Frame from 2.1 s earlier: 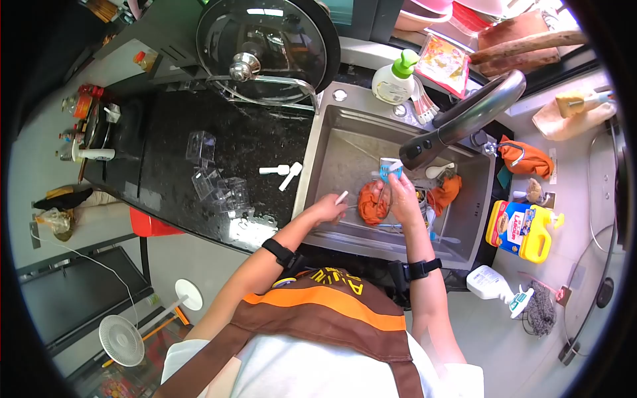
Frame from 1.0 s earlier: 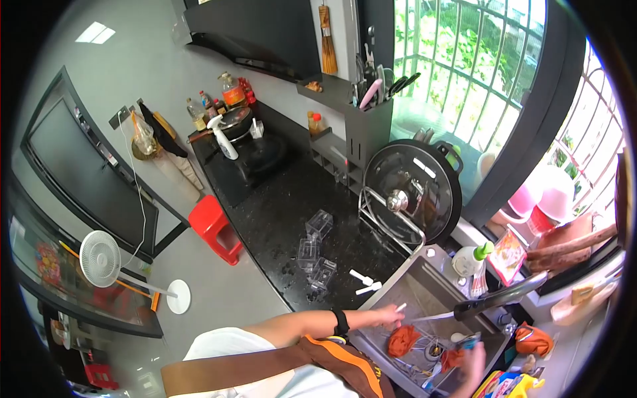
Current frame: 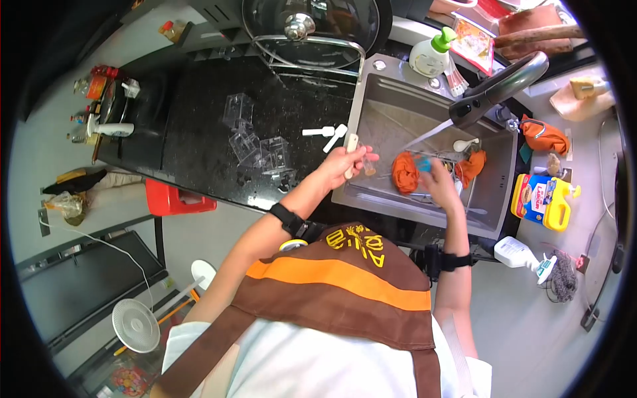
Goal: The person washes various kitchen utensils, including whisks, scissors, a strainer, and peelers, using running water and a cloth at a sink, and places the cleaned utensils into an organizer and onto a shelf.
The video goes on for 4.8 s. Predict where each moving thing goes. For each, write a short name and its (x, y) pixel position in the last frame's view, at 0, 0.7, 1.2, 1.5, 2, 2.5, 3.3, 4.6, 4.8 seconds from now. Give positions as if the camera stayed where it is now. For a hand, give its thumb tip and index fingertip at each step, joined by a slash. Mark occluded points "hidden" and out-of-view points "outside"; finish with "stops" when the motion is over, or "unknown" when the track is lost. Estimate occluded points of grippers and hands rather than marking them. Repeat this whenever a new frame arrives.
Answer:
blue peeler with wire handle: (424, 164) (317, 95) stops
cream folding knife: (351, 151) (323, 165) (374, 168) (370, 165) (368, 167) (366, 168) (364, 168) (369, 154) (345, 151)
small clear piece with cork tip: (369, 169) (319, 141) (436, 141) (439, 128) (440, 130) (438, 127) (445, 160) (427, 165) (415, 166)
left hand: (364, 149)/(370, 152) (329, 141)/(335, 142) (387, 151)/(393, 158) (385, 152)/(389, 155) unknown
right hand: (426, 170)/(429, 166) (339, 120)/(323, 108) (431, 135)/(430, 132) (432, 126)/(432, 124) (438, 130)/(441, 122) (434, 124)/(444, 114) (451, 165)/(454, 147) (430, 165)/(424, 159) (417, 171)/(412, 168)

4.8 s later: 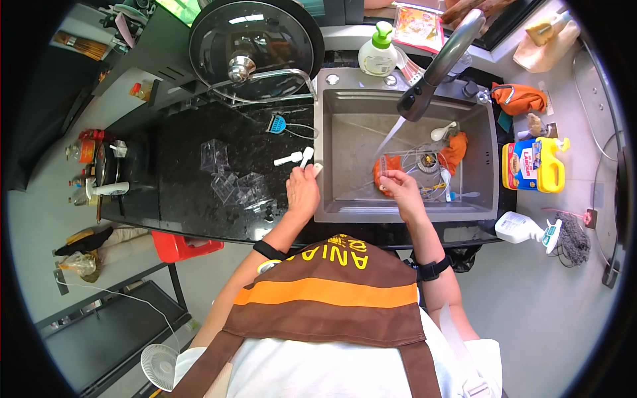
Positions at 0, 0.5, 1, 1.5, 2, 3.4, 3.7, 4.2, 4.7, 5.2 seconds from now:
cream folding knife: (316, 171) (303, 178) stops
orange cloth: (386, 172) (386, 172) (385, 170) (389, 177) (377, 170) (471, 197) (463, 205) (461, 209) (459, 213) (471, 178)
blue brush with clear handle: (460, 196) (460, 196) (460, 196) (460, 196) (460, 196) (460, 196) (460, 196) (460, 196) (464, 197) (438, 169)
small clear piece with cork tip: (385, 169) (368, 165) (352, 162) (354, 161) hidden (371, 165) stops
left hand: (315, 178)/(311, 163) (357, 160)/(361, 160) (355, 152)/(359, 149) (352, 150)/(363, 158) (383, 171)/(389, 166) (378, 145)/(373, 146) (432, 162)/(432, 165) (450, 195)/(449, 193) (466, 197)/(465, 193) (458, 163)/(462, 166)
right hand: (383, 175)/(379, 173) (352, 182)/(369, 154) (389, 178)/(386, 171) (392, 182)/(392, 183) (389, 153)/(388, 151) (481, 187)/(481, 187) (472, 201)/(474, 199) unknown

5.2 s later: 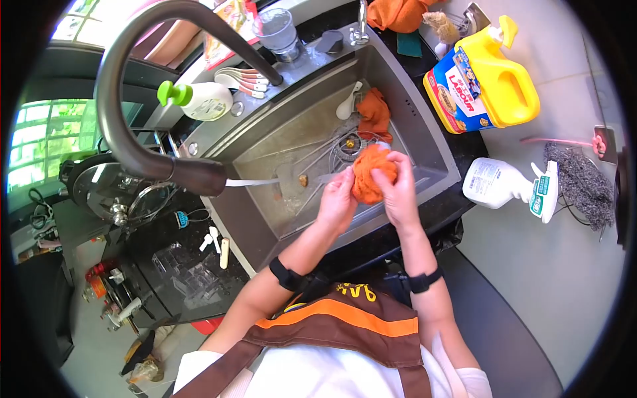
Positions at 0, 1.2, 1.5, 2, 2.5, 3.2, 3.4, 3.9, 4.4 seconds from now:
orange cloth: (372, 173) (307, 191) (314, 196) (309, 203) (301, 217) (302, 217) (292, 229) stops
blue brush with clear handle: (333, 177) (286, 174) (296, 191) (291, 193) (289, 200) (290, 206) (277, 201) (272, 208) (272, 212)
left hand: (345, 163)/(360, 158) (284, 185)/(284, 174) (291, 202)/(291, 189) (285, 200)/(293, 200) (282, 207)/(283, 202) (280, 214)/(283, 212) (275, 215)/(279, 213) (270, 217)/(275, 215) (263, 220)/(268, 218)
right hand: (383, 166)/(388, 157) (315, 178)/(300, 172) (315, 174)/(306, 172) (308, 182)/(306, 176) (296, 204)/(288, 194) (299, 196)/(293, 192) (286, 212)/(282, 202) (280, 210)/(277, 201) (287, 212)/(278, 204)

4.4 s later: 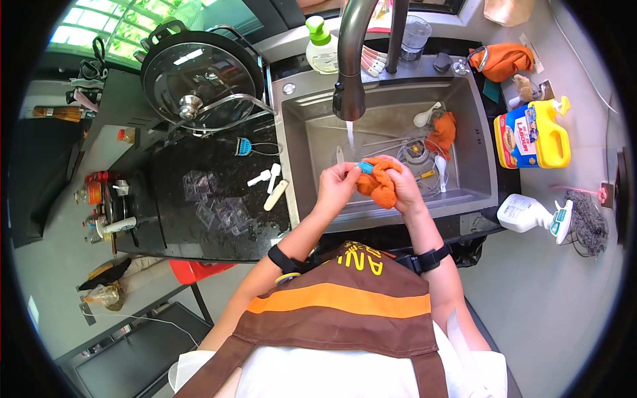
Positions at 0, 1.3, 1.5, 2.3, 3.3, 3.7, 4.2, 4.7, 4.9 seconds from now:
orange cloth: (379, 182) (369, 173) (369, 171) (363, 174) (370, 175) (364, 173) (371, 160) (366, 135) (380, 139)
blue brush with clear handle: (359, 167) (343, 169) (337, 162) (335, 157) (349, 159) (336, 154) (349, 151) (356, 140) (359, 137)
left hand: (359, 166)/(361, 168) (355, 162)/(362, 158) (355, 161)/(362, 158) (351, 159)/(356, 158) (349, 156)/(353, 155) (348, 157)/(352, 157) (350, 148)/(354, 147) (353, 110)/(356, 110) (351, 108)/(357, 111)
right hand: (382, 169)/(377, 159) (371, 154)/(364, 149) (375, 152)/(367, 146) (360, 159)/(358, 151) (371, 160)/(365, 149) (359, 161)/(357, 151) (372, 147)/(367, 135) (365, 127)/(365, 116) (384, 133)/(385, 125)

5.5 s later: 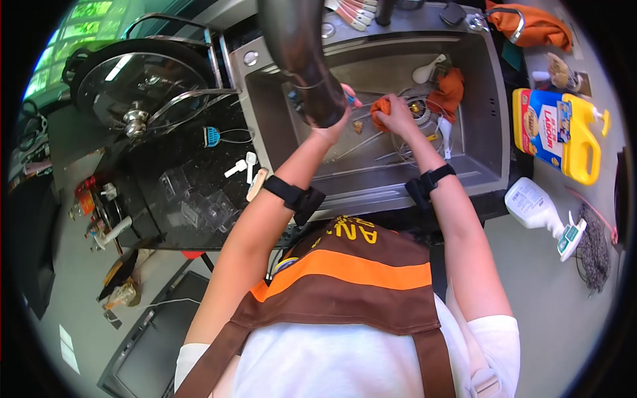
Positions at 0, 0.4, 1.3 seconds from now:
orange cloth: (381, 112) (376, 131) (376, 131)
left hand: (343, 93)/(350, 90) (351, 96)/(355, 100) (316, 121)/(315, 118)
right hand: (376, 110)/(385, 95) (416, 84)/(417, 74) (433, 93)/(429, 79)

